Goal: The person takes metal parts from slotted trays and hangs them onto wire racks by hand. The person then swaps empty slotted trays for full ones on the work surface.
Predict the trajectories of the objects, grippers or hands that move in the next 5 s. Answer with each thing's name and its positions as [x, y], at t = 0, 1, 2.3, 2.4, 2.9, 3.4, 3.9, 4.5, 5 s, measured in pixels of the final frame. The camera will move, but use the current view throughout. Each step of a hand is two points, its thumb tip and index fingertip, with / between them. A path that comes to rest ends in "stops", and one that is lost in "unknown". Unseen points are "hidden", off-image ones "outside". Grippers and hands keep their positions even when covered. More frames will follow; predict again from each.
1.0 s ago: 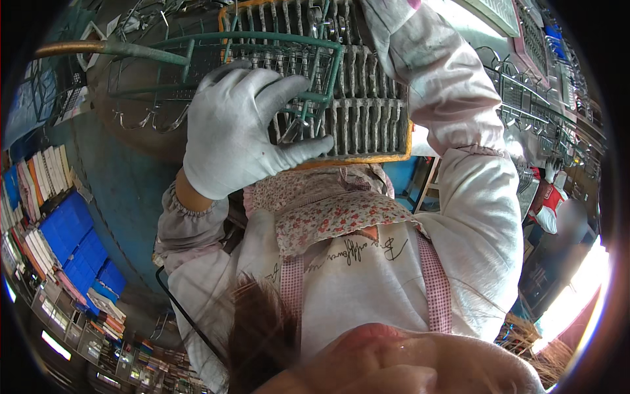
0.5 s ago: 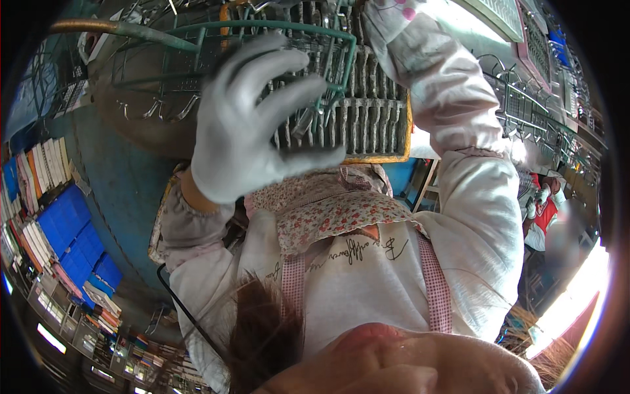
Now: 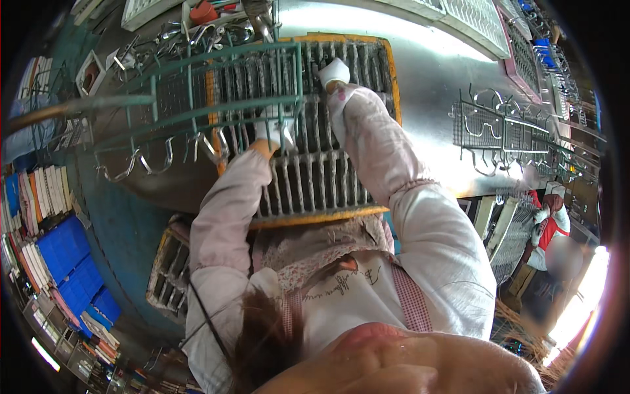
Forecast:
orange-rimmed slotted tray: [305, 128] [305, 128] [305, 128] [305, 128] [305, 128] [305, 128] [288, 130] [322, 121] [427, 52]
shiny metal handle part: hidden outside hidden hidden [427, 124] hidden hidden hidden hidden
left hand: [295, 112]/[280, 109] [188, 160]/[193, 153] [110, 100]/[123, 82] [121, 106]/[135, 85] [174, 151]/[180, 134] [183, 153]/[209, 141] [217, 210]/[221, 211] [254, 229]/[252, 223] [288, 174]/[285, 165]
right hand: [314, 67]/[323, 67] outside outside outside [426, 132]/[419, 117] [327, 128]/[334, 115] [402, 153]/[400, 151] [409, 192]/[407, 178] [427, 111]/[419, 107]

